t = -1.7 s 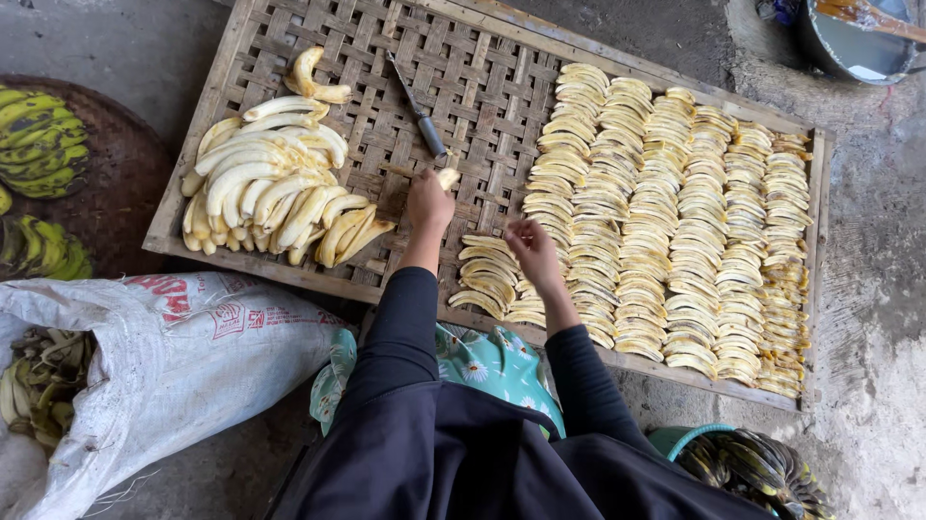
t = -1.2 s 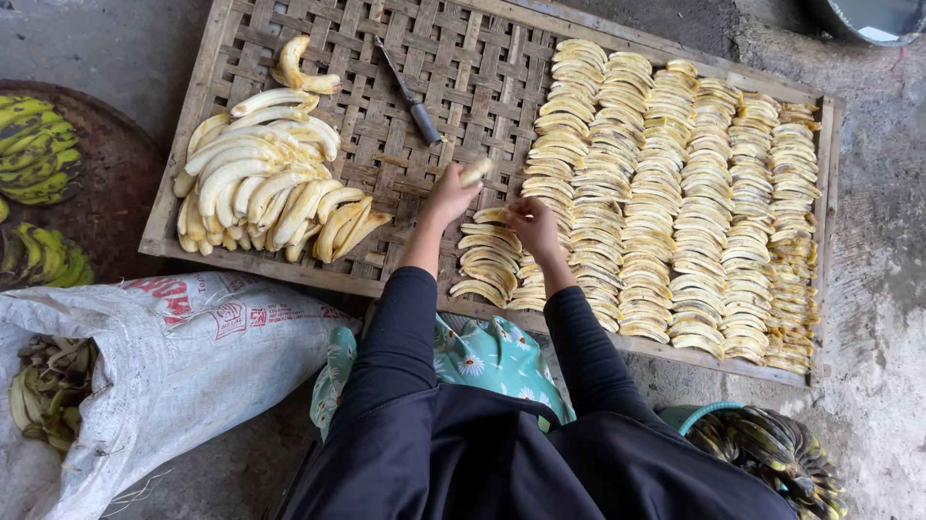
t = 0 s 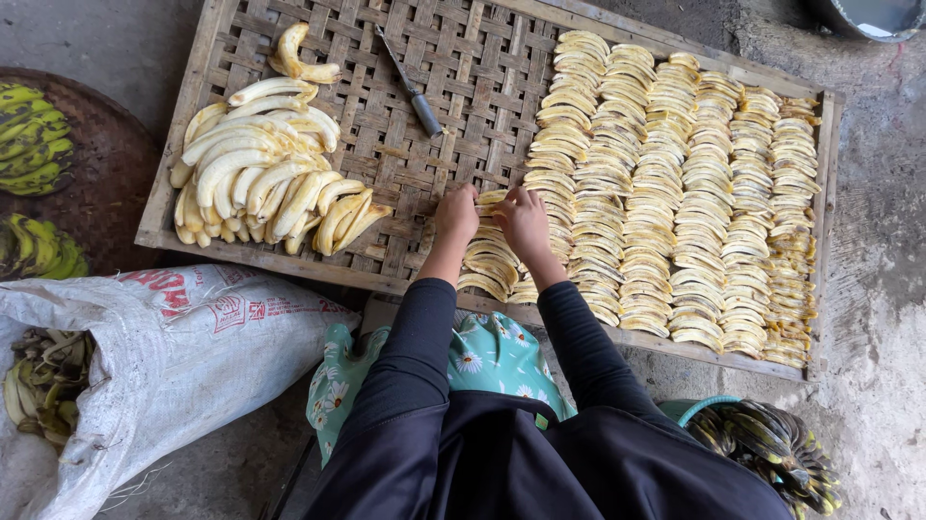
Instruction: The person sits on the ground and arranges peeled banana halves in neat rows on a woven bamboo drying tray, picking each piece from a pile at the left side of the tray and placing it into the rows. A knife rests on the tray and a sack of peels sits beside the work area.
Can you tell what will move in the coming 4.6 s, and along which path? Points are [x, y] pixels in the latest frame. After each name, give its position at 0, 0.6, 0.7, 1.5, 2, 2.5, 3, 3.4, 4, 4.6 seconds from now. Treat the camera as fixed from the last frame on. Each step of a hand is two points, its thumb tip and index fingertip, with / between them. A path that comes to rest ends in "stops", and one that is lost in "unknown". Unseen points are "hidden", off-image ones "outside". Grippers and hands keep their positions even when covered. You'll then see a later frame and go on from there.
peeled banana slice: hidden hidden hidden hidden hidden [346, 208] [356, 208] [400, 190] [475, 169] [483, 176]
peeled banana slice: hidden hidden hidden hidden hidden hidden hidden [384, 194] [406, 199] [414, 204]
left hand: [479, 204]/[475, 191] [480, 196]/[496, 180] [482, 198]/[497, 186] [480, 99]/[474, 76] [235, 168]/[209, 158] [325, 213]/[347, 209] [311, 189]/[343, 178] [387, 163]/[403, 167] [408, 167]/[413, 164] [415, 174]/[418, 175]
right hand: [495, 217]/[496, 208] [579, 231]/[580, 230] [571, 229]/[572, 223] [397, 216]/[383, 178] [355, 225]/[343, 196] [345, 214]/[343, 195] [353, 206]/[352, 196] [399, 196]/[406, 179] [486, 161]/[489, 156] [491, 164]/[489, 159]

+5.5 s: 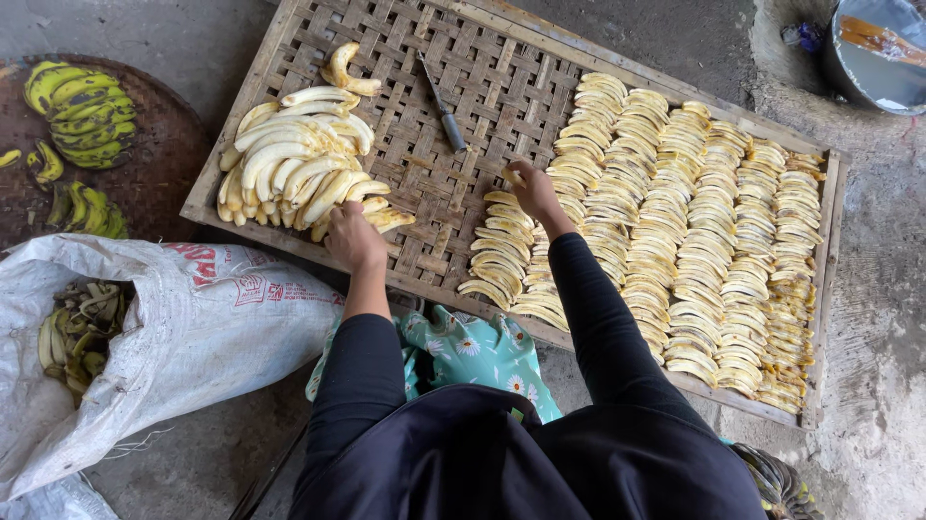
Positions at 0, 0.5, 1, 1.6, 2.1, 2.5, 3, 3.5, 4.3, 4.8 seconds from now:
peeled banana slice: hidden hidden [359, 186] [283, 184] [251, 216] [225, 233] [218, 237] [221, 238] [234, 231] [236, 226]
peeled banana slice: hidden hidden hidden hidden [362, 220] [455, 178] [513, 187] stops
peeled banana slice: hidden hidden hidden hidden hidden hidden hidden hidden [372, 248] [747, 326]
left hand: [372, 226]/[358, 210] [352, 228]/[342, 219] [367, 198]/[351, 193] [284, 169]/[278, 150] [237, 206]/[235, 189] [207, 221]/[205, 200] [203, 225]/[200, 204] [206, 226]/[203, 204] [223, 218]/[217, 196] [228, 213]/[219, 195]
right hand: [508, 180]/[503, 160] [509, 188]/[502, 187] [524, 195]/[520, 186] [369, 238]/[379, 203] [363, 253]/[376, 234] [468, 178]/[457, 165] [513, 179]/[510, 174] [519, 174]/[518, 169] [394, 253]/[385, 241] [649, 307]/[674, 297]

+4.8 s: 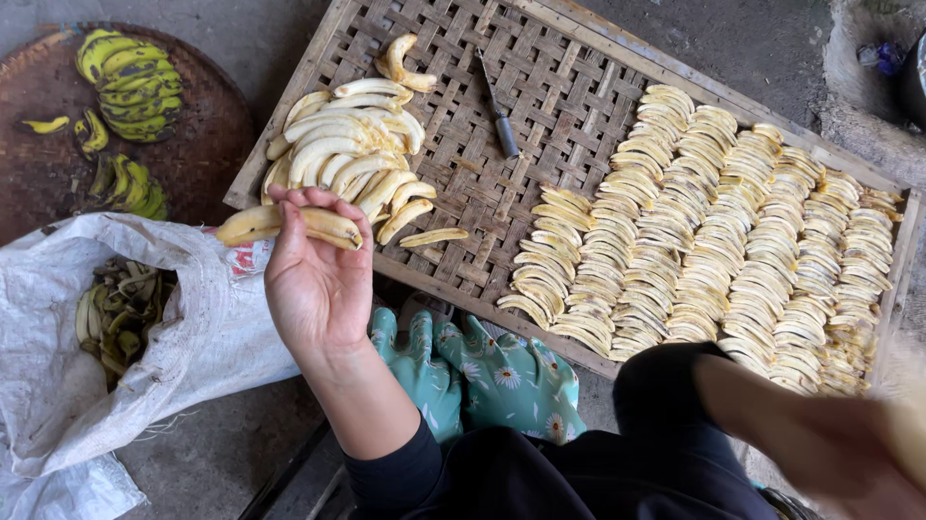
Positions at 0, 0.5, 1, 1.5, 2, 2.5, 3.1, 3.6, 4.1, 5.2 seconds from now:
peeled banana slice: [289, 222] [305, 218] [307, 219] [320, 214] [320, 207] [423, 171] [531, 128] [535, 161] [552, 161] [589, 156]
peeled banana slice: hidden hidden hidden hidden hidden hidden [566, 146] [581, 165] hidden hidden
peeled banana slice: [904, 426] [564, 151] [565, 181] [571, 184] hidden hidden hidden hidden hidden hidden
peeled banana slice: [434, 235] [434, 235] [434, 235] [434, 235] [521, 173] [574, 167] hidden hidden hidden hidden
left hand: [283, 208]/[275, 188] [298, 202]/[293, 181] [300, 204]/[295, 184] [311, 200]/[308, 177] [298, 195]/[312, 166] [444, 172]/[430, 130] [551, 135]/[545, 142] [535, 150]/[528, 150] [553, 156]/[550, 156] [29, 328]/outside
right hand: [755, 372]/[790, 367] [591, 158]/[592, 155] [570, 177]/[571, 167] [437, 238]/[440, 216] [529, 163]/[523, 164] [571, 151]/[578, 141] [568, 134]/[573, 138] [587, 167]/[591, 155] [567, 164]/[566, 153] [411, 234]/[409, 203]

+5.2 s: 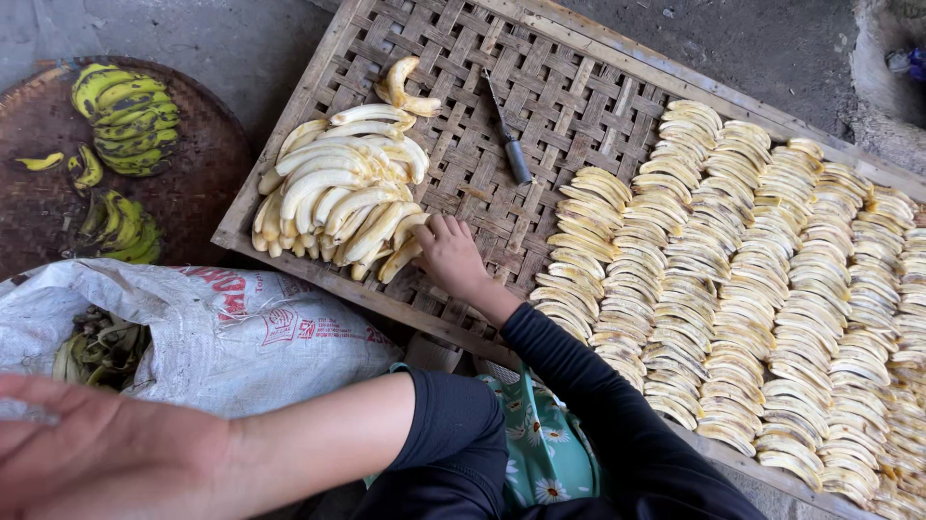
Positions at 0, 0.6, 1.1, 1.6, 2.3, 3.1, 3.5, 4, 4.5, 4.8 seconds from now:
peeled banana slice: [401, 257] [453, 204] [585, 140] [610, 167] hidden hidden hidden hidden hidden hidden
peeled banana slice: hidden hidden [522, 182] [544, 167] [620, 153] [619, 156] [619, 156] hidden hidden hidden
peeled banana slice: hidden hidden [413, 229] [413, 229] [413, 229] [423, 232] [524, 151] [614, 142] stops
left hand: outside [386, 41]/[373, 28] [510, 152]/[522, 166] [539, 169]/[541, 152] [539, 127]/[526, 114] [538, 70]/[526, 50] [519, 149]/[522, 158] [507, 151]/[507, 145] [510, 163]/[511, 149] [517, 166]/[522, 151]
right hand: [417, 263]/[414, 231] [465, 228]/[462, 212] [585, 147]/[590, 133] [605, 152]/[607, 148] [623, 148]/[631, 137] [435, 248]/[436, 238] [522, 160]/[521, 151] [612, 125]/[609, 120] [624, 144]/[635, 131] [637, 179]/[634, 168]

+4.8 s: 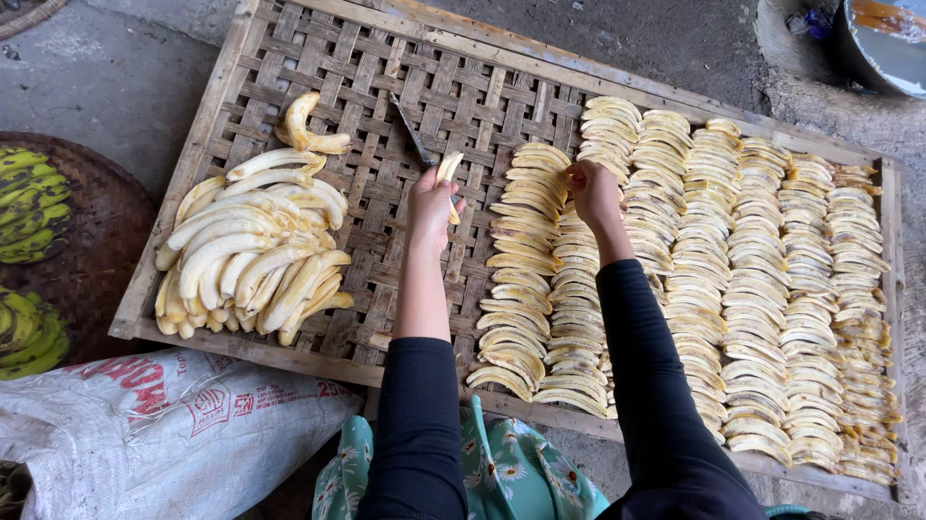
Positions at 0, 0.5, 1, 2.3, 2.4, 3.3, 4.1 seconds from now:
peeled banana slice: [449, 175] [500, 182] [546, 140] hidden hidden hidden hidden
peeled banana slice: hidden hidden hidden hidden hidden [439, 179] [538, 132]
peeled banana slice: hidden hidden hidden [283, 262] [285, 255] [405, 161] [403, 170]
left hand: [448, 181]/[452, 164] [495, 189]/[476, 170] [471, 165]/[456, 153] [501, 58]/[470, 21] [483, 49]/[451, 9] [440, 154]/[436, 156] [430, 181]/[425, 174]
right hand: [570, 175]/[566, 164] [507, 172]/[500, 165] [546, 131]/[553, 122] [310, 252]/[287, 239] [312, 247]/[285, 232] [434, 184]/[429, 149] [525, 116]/[533, 110]

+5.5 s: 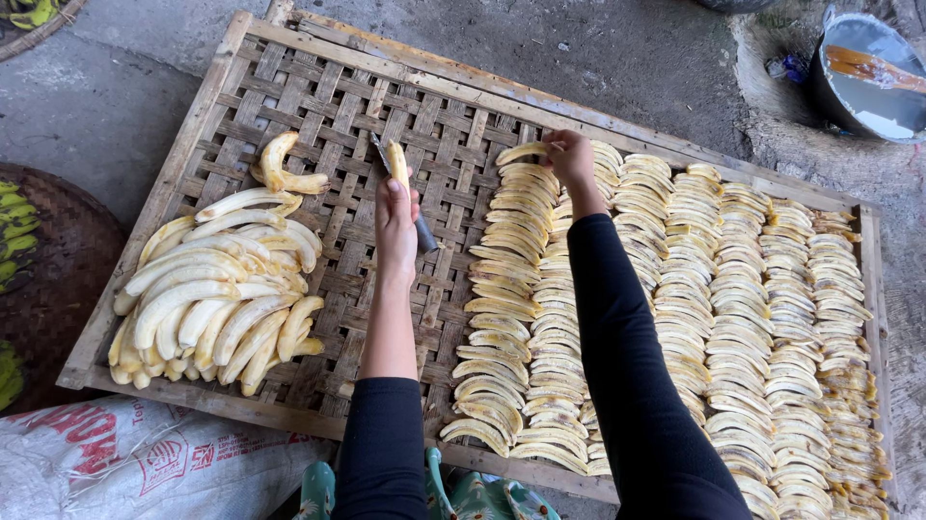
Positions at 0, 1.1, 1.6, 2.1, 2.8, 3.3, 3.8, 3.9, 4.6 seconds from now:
peeled banana slice: [398, 165] [403, 193] [430, 196] [481, 143] [547, 136] [547, 136] [547, 136] [547, 136] hidden
peeled banana slice: [298, 324] [298, 324] [298, 324] [298, 324] [298, 324] [322, 337] [376, 301] [392, 290] [544, 137]
left hand: [395, 180]/[411, 168] [421, 204]/[422, 202] [432, 210]/[429, 195] [391, 180]/[357, 164] [277, 379]/[247, 369] [378, 380]/[378, 360] [375, 303]/[377, 290] [396, 299]/[394, 290] [403, 305]/[408, 291]
right hand: [537, 134]/[534, 127] [526, 124]/[525, 118] [548, 128]/[548, 120] [492, 125]/[486, 118] [430, 218]/[407, 200] [357, 328]/[340, 310] [426, 325]/[395, 302] [423, 309]/[410, 278] [544, 151]/[546, 141]

